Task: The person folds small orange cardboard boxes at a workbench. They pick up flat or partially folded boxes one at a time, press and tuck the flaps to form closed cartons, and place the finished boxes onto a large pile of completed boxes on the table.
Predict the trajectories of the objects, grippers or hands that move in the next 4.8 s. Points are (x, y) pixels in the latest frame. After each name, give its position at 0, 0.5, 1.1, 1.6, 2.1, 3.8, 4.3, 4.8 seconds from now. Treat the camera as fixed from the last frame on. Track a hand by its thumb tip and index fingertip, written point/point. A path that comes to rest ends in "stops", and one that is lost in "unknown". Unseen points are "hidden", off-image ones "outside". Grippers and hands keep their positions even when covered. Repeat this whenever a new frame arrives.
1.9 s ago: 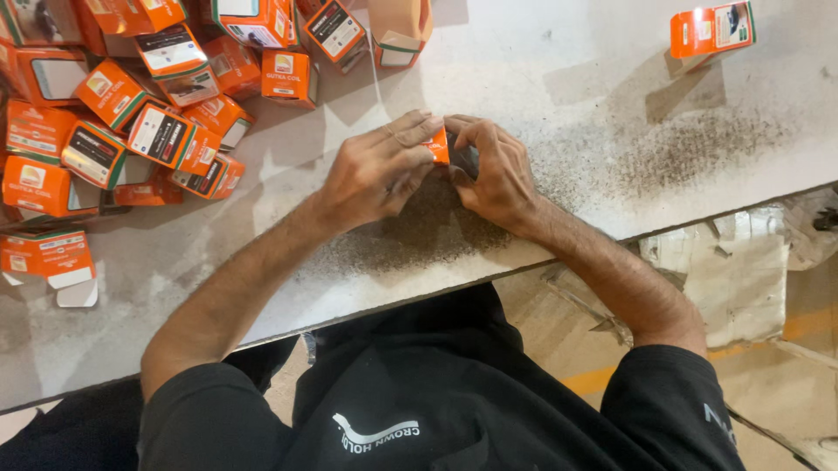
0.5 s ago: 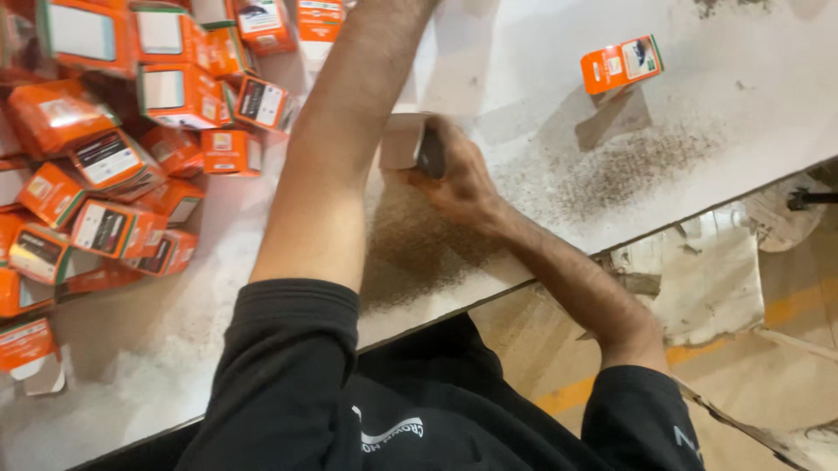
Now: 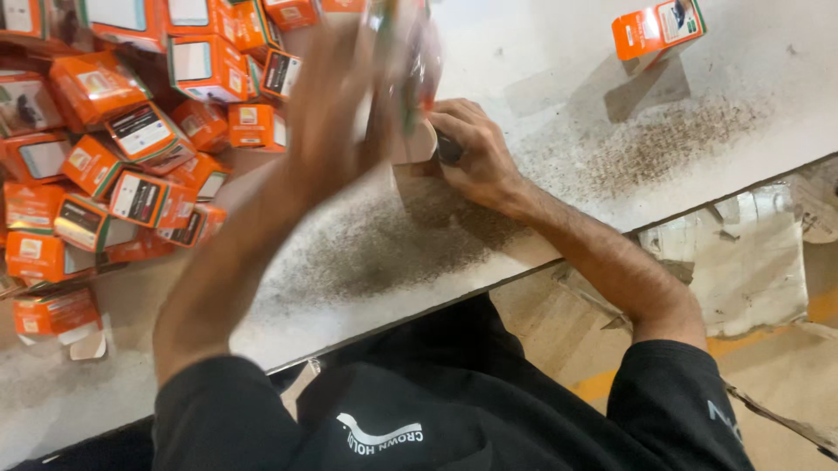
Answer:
small orange cardboard box: (422, 141) (411, 147) (401, 152) (393, 149) (401, 147) hidden hidden hidden
small orange cardboard box: (657, 29) (657, 29) (657, 29) (657, 29) (657, 29) (657, 29) (630, 55) (504, 123)
orange plastic parts pouch: (409, 72) (407, 156) (398, 153) (389, 152) hidden hidden hidden hidden
left hand: (407, 116)/(415, 78) (413, 192)/(403, 156) (404, 153)/(405, 128) (379, 160)/(390, 130) (402, 136)/(402, 135) (341, 139)/(346, 113) unknown
right hand: (419, 166)/(415, 117) (430, 170)/(414, 133) (413, 182)/(423, 125) (442, 165)/(396, 125) (426, 166)/(405, 143) (441, 174)/(450, 101) (630, 54)/(639, 2) (485, 166)/(495, 106)

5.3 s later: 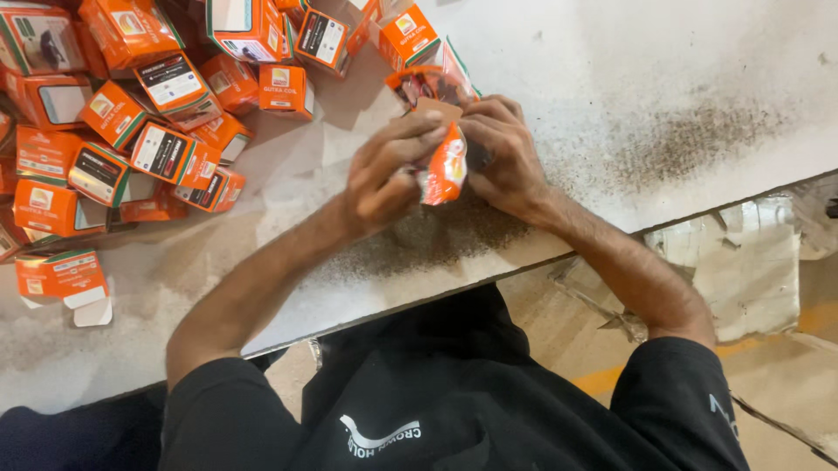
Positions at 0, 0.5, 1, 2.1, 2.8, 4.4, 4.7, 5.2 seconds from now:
small orange cardboard box: (448, 133) (446, 132) (440, 140) (427, 141) (434, 152) hidden hidden hidden
small orange cardboard box: hidden hidden hidden hidden hidden hidden (488, 113) (449, 127)
orange plastic parts pouch: (444, 165) (446, 145) (439, 145) (424, 148) hidden hidden hidden hidden
orange plastic parts pouch: (435, 81) (435, 81) (435, 81) (435, 81) (435, 81) (465, 80) (445, 130) (447, 141)
left hand: (441, 163)/(407, 175) (447, 151)/(444, 130) (436, 136)/(422, 100) (408, 129)/(428, 134) (440, 188)/(441, 146) (462, 88)/(470, 53) (434, 144)/(443, 130) (446, 147)/(445, 134)
right hand: (454, 164)/(449, 129) (451, 170)/(446, 124) (442, 175)/(452, 126) (450, 168)/(433, 123) (454, 170)/(463, 131) unknown

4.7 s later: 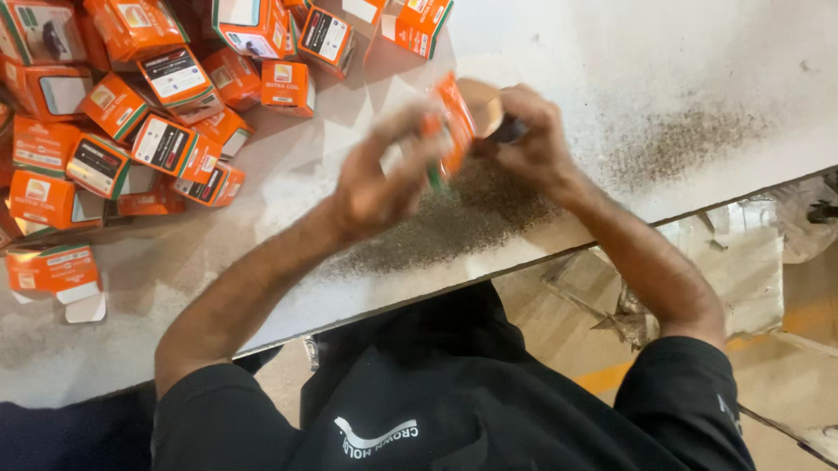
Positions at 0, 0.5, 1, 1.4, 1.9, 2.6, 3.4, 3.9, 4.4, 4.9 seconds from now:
small orange cardboard box: (484, 115) (446, 127) (438, 129) (437, 125) (439, 130) (444, 132) hidden hidden hidden hidden
small orange cardboard box: (422, 24) (422, 24) (422, 24) (422, 24) (422, 24) (422, 24) (420, 19) (497, 46) (456, 124) (434, 134)
orange plastic parts pouch: hidden hidden hidden hidden hidden hidden hidden hidden (437, 36) (432, 151)
left hand: (433, 143)/(443, 129) (443, 148)/(443, 135) (450, 130)/(443, 112) (438, 134)/(446, 105) (443, 124)/(439, 114) (438, 154)/(437, 139) unknown
right hand: (458, 135)/(473, 102) (462, 155)/(455, 118) (438, 167)/(456, 116) (445, 158)/(448, 113) (447, 157)/(453, 125) (459, 155)/(475, 127) (408, 39)/outside (479, 66)/outside (443, 159)/(449, 109) (452, 154)/(444, 120)

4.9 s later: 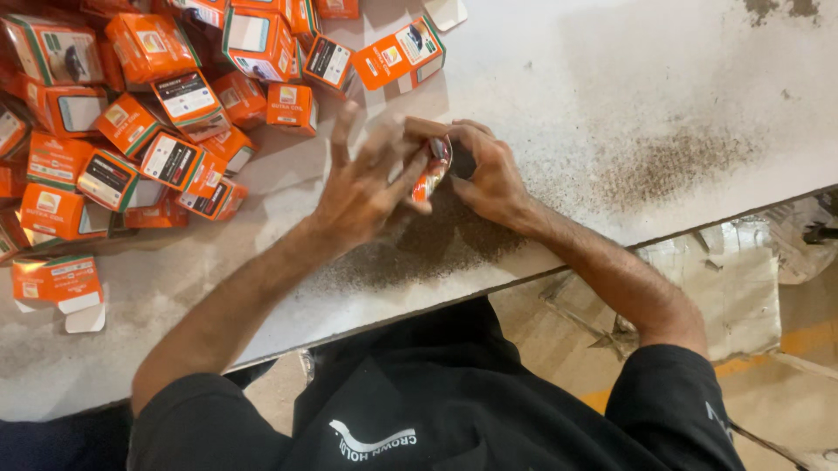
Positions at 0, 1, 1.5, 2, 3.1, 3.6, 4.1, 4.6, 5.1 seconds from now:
small orange cardboard box: (398, 56) (398, 56) (398, 56) (398, 56) (461, 74) (459, 97) (442, 142) (435, 137) (425, 138)
orange plastic parts pouch: (431, 170) (417, 144) hidden hidden hidden hidden hidden hidden hidden
orange plastic parts pouch: hidden hidden hidden hidden hidden hidden (434, 72) (435, 142) (430, 141)
left hand: (426, 195)/(424, 149) (416, 159)/(422, 136) (419, 148)/(424, 127) (426, 171)/(421, 162) unknown
right hand: (451, 173)/(443, 141) (436, 177)/(433, 138) (428, 178)/(434, 144) (445, 174)/(466, 145) (480, 49)/(454, 6) (442, 137)/(455, 57) (429, 161)/(427, 114) (439, 163)/(433, 120) (427, 161)/(436, 112)

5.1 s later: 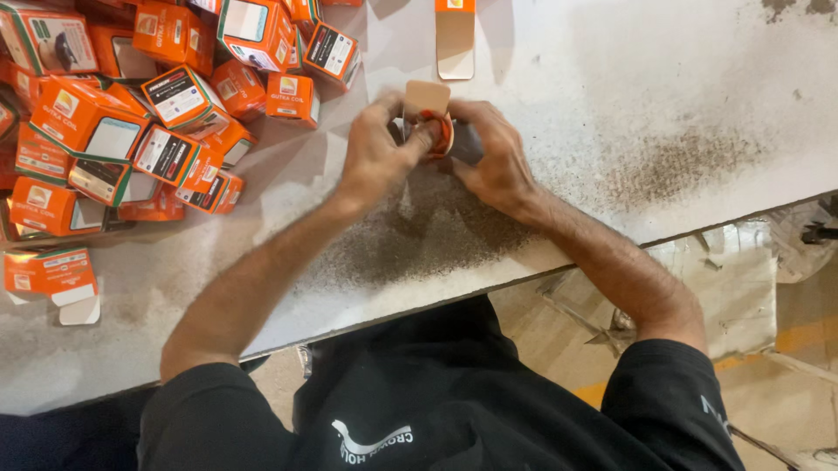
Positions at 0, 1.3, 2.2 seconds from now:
left hand: (431, 131)/(415, 97) (425, 151)/(426, 136) (418, 159)/(417, 151)
right hand: (429, 154)/(440, 104) (436, 155)/(455, 122) (427, 169)/(436, 116)

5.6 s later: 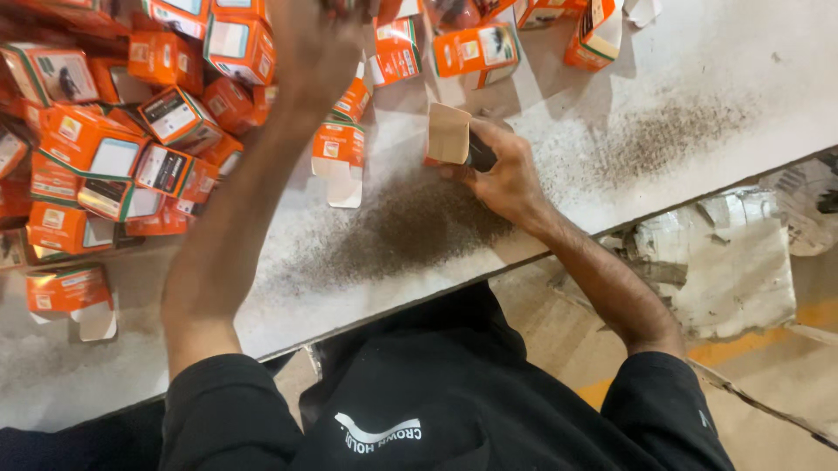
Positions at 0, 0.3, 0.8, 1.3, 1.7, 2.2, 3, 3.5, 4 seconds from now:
small orange cardboard box: (453, 140) (452, 157) (445, 157) (436, 150) (434, 154) (440, 159) (433, 162) hidden hidden
small orange cardboard box: (475, 52) (475, 52) (475, 52) (475, 52) (475, 52) (475, 52) (475, 52) (498, 58) (467, 140)
orange plastic parts pouch: hidden (446, 176) (444, 163) (437, 155) hidden hidden hidden hidden hidden
right hand: (441, 170)/(453, 120) (446, 179)/(444, 139) (441, 187)/(446, 145) (436, 184)/(458, 131) (458, 179)/(441, 144) (448, 182)/(450, 150) (440, 182)/(452, 120) (490, 89)/(510, 32) (465, 166)/(473, 122)

